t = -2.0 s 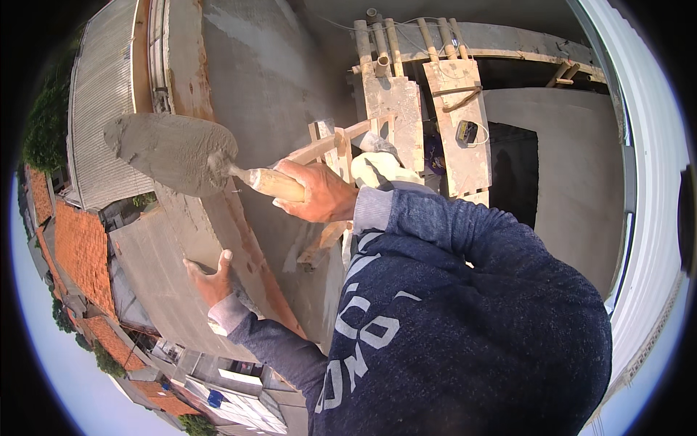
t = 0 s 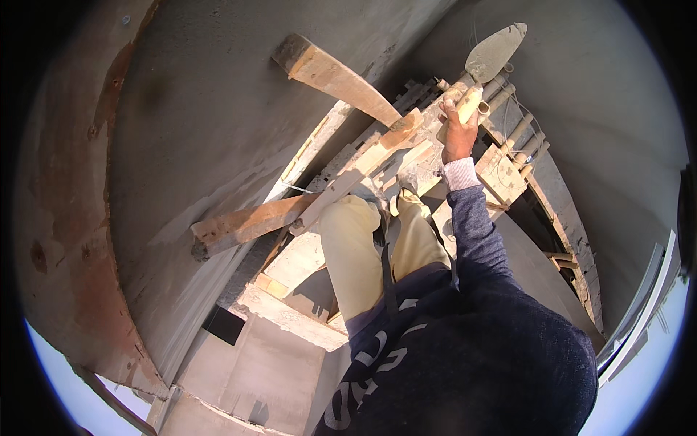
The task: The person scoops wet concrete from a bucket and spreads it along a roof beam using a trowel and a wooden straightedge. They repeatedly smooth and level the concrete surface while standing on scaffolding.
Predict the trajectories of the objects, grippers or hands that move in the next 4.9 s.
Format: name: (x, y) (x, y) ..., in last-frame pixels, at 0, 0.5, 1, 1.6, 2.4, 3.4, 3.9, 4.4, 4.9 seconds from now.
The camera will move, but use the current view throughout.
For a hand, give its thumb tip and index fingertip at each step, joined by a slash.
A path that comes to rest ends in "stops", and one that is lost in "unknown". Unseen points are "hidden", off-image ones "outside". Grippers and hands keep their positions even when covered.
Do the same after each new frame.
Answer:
steel trowel with wooden handle: (486, 68) (423, 70) (426, 64) (423, 79) (425, 89) (424, 115) (442, 169) (497, 230) (563, 177)
wooden ladder: (348, 174) (348, 174) (348, 174) (348, 174) (348, 174) (368, 190) (380, 217) (420, 259) (482, 208)
right hand: (449, 102)/(460, 96) (400, 108)/(410, 104) (400, 110)/(411, 103) (399, 113)/(410, 106) (405, 102)/(420, 99) (374, 137)/(395, 131) (408, 179)/(415, 162) (481, 236)/(493, 213) (541, 177)/(545, 162)

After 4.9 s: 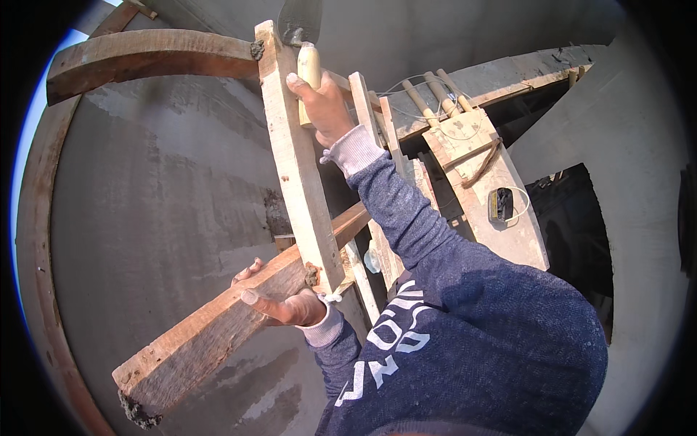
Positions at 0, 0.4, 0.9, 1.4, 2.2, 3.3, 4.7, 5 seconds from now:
steel trowel with wooden handle: (304, 46) (240, 71) (231, 70) (415, 149) (459, 216) (405, 218) (412, 177) (410, 181)
wooden ladder: (316, 174) (291, 191) (286, 187) (285, 181) (344, 147) stops
bucket of wet concrete: hidden hidden hidden (362, 237) (362, 237) (362, 237) (366, 247) (357, 260)
left hand: (243, 296)/(238, 285) (238, 337)/(239, 321) (225, 326)/(228, 309) (221, 282)/(225, 285) (233, 305)/(225, 306) (391, 261)/(393, 268) (365, 248)/(370, 249) (356, 266)/(356, 266)
right hand: (290, 80)/(297, 73) (234, 118)/(244, 106) (232, 125)/(250, 104) (419, 193)/(420, 177) (474, 249)/(473, 237) (433, 242)/(434, 220) (440, 219)/(441, 194) (450, 216)/(444, 197)

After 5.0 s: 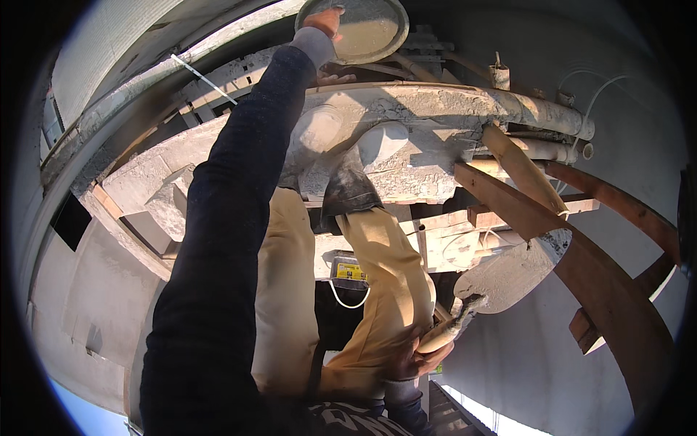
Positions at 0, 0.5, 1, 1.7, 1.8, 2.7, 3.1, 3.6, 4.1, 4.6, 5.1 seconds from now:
steel trowel with wooden handle: (499, 286) (440, 242) (430, 236) (427, 239) (426, 238) (444, 248) (475, 271) (512, 321) (471, 277) (408, 272) (430, 200)
bucket of wet concrete: (357, 28) (226, 83) (225, 182) (216, 193) stops
bucket of wet concrete: hidden hidden hidden hidden hidden (374, 46) (374, 46) (380, 47) (378, 36) (419, 134) (421, 174)
left hand: (344, 22)/(341, 20) (181, 127)/(191, 135) (201, 209)/(205, 217) (237, 165)/(227, 158) (245, 163)/(237, 154) (343, 106)/(332, 101) (359, 67)/(342, 62) (374, 44)/(372, 48) (409, 37)/(397, 44) (475, 201)/(450, 183) (436, 211)/(423, 196)
right hand: (414, 333)/(447, 334) (388, 317)/(422, 308) (384, 318)/(423, 310) (385, 316)/(417, 306) (385, 316)/(416, 306) (392, 318)/(420, 314) (410, 326)/(433, 327) (430, 329)/(455, 334) (402, 331)/(428, 329) (367, 317)/(393, 306) (419, 222)/(419, 209)

